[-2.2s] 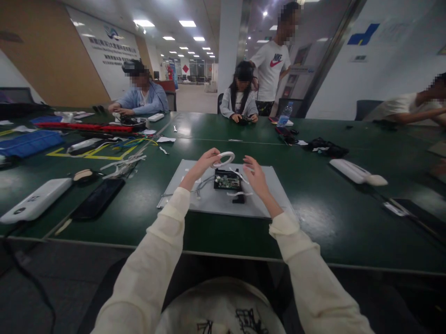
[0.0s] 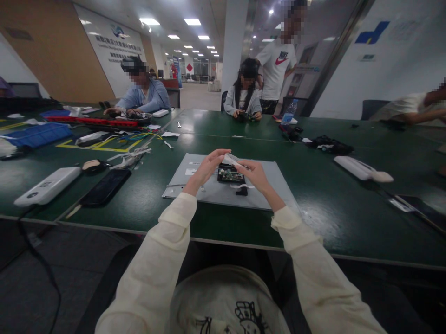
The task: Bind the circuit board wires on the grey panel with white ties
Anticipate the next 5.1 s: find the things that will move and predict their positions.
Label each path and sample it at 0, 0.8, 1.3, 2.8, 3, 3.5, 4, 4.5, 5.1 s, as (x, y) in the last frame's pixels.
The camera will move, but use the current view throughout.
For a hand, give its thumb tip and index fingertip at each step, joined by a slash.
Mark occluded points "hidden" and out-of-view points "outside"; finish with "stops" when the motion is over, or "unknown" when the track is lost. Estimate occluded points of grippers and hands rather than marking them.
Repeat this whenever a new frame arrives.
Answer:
right hand: (236, 166)/(233, 165) (238, 163)/(236, 163) (237, 167)/(234, 172) (237, 166)/(240, 173) (235, 167)/(239, 174) (236, 166)/(238, 174) (238, 166)/(236, 170) stops

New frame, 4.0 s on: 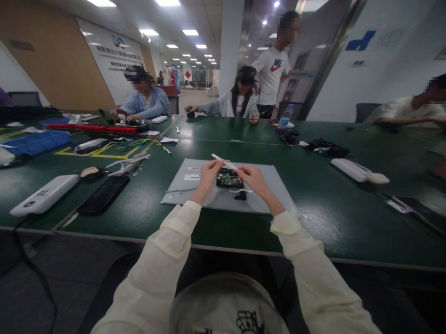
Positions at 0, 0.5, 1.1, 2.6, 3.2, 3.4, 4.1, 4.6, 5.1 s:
left hand: (224, 162)/(226, 163) (222, 160)/(226, 162) (223, 160)/(226, 162) (232, 178)/(230, 179) (231, 176)/(232, 178) (228, 171)/(228, 172) (231, 175)/(231, 175) (231, 177)/(230, 180) (230, 172)/(229, 180)

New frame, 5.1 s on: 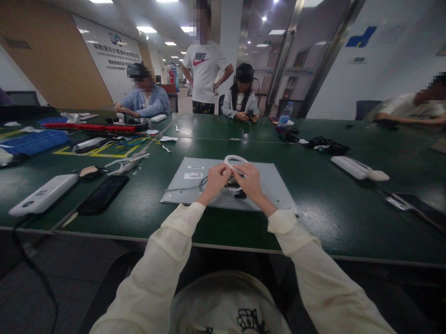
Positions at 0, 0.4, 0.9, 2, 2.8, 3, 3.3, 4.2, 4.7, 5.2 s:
white tape roll: (236, 165) (257, 152) (236, 156) stops
white tape strip: hidden (198, 163) (205, 162) (206, 159) (209, 163) (208, 164) (209, 165) (207, 171) (206, 172) (208, 168)
left hand: (229, 170)/(228, 178) (197, 156)/(200, 160) (203, 157)/(206, 160) (206, 156)/(208, 156) (207, 157)/(205, 151) (194, 154)/(192, 149) (199, 152)/(211, 154) (203, 156)/(199, 152) (197, 156)/(196, 154) (206, 157)/(204, 153)
right hand: (233, 171)/(229, 169) (259, 155)/(255, 156) (237, 158)/(235, 157) (223, 159)/(220, 152) (211, 170)/(210, 181) (210, 171)/(204, 177) (210, 172)/(207, 182) (208, 176)/(204, 176) (216, 170)/(215, 172) (212, 172)/(209, 180)

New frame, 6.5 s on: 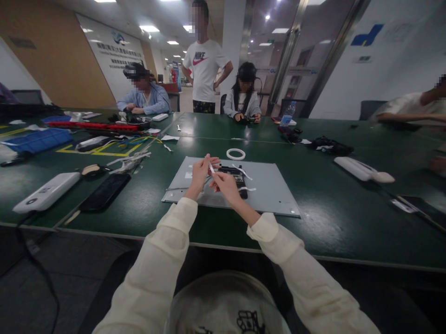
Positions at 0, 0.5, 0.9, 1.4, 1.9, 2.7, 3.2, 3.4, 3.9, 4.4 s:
left hand: (211, 154)/(218, 160) (210, 157)/(210, 157) (211, 159)/(208, 158) (209, 159)/(206, 159) (208, 160)/(205, 160) (212, 163)/(209, 163) (210, 166)/(209, 164) (209, 167)/(210, 165) (210, 164)/(208, 159) (208, 162)/(209, 161)
right hand: (211, 174)/(209, 180) (213, 174)/(216, 164) (211, 179)/(216, 163) (209, 183)/(203, 177) (209, 184)/(204, 178) (214, 181)/(211, 180) stops

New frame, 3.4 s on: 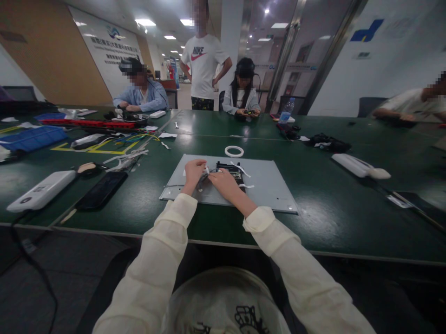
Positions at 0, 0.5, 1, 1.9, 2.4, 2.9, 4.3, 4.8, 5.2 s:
white tape roll: (233, 151) (233, 151) (233, 151) (233, 151) (233, 151) (232, 149) (221, 132) stops
grey panel with circuit board: (229, 183) (229, 183) (229, 183) (229, 183) (229, 183) (229, 183) (229, 183) (228, 181) (237, 179)
white tape strip: (207, 171) (208, 169) (207, 169) hidden hidden (204, 169) (204, 169) (204, 169) (215, 163)
left hand: (206, 164)/(208, 163) (207, 162)/(206, 157) (206, 160)/(207, 158) (211, 169)/(212, 163) (209, 169)/(209, 160) (207, 168)/(207, 156) (193, 160)/(192, 151) stops
right hand: (213, 180)/(209, 180) (214, 179)/(210, 180) (212, 178)/(208, 178) (209, 181)/(211, 183) (206, 183)/(209, 186) (242, 158)/(238, 156) (208, 201)/(201, 185) (209, 206)/(199, 191) (215, 193)/(209, 181)

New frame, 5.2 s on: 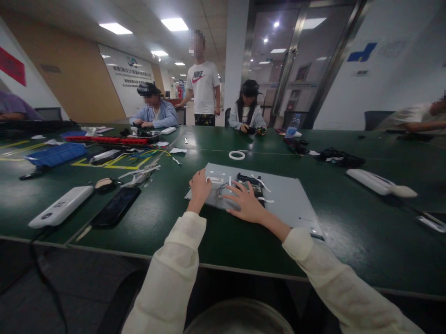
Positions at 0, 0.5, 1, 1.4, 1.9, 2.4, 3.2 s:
white tape roll: (237, 155) (237, 155) (237, 155) (237, 155) (237, 155) (237, 155) (228, 145)
grey panel with circuit board: (251, 197) (290, 199) (315, 201) (330, 199) (341, 198) (327, 187) (327, 187)
left hand: (207, 179)/(206, 170) (210, 180)/(208, 171) (211, 181)/(209, 171) (214, 183)/(211, 173) (227, 191)/(229, 184) (240, 199)/(245, 193) (241, 200)/(244, 196)
right hand: (229, 212)/(223, 198) (251, 196)/(251, 187) (270, 191)/(273, 185) (284, 184)/(289, 181) (298, 180)/(303, 176) (263, 166)/(262, 158) (239, 156)/(240, 157)

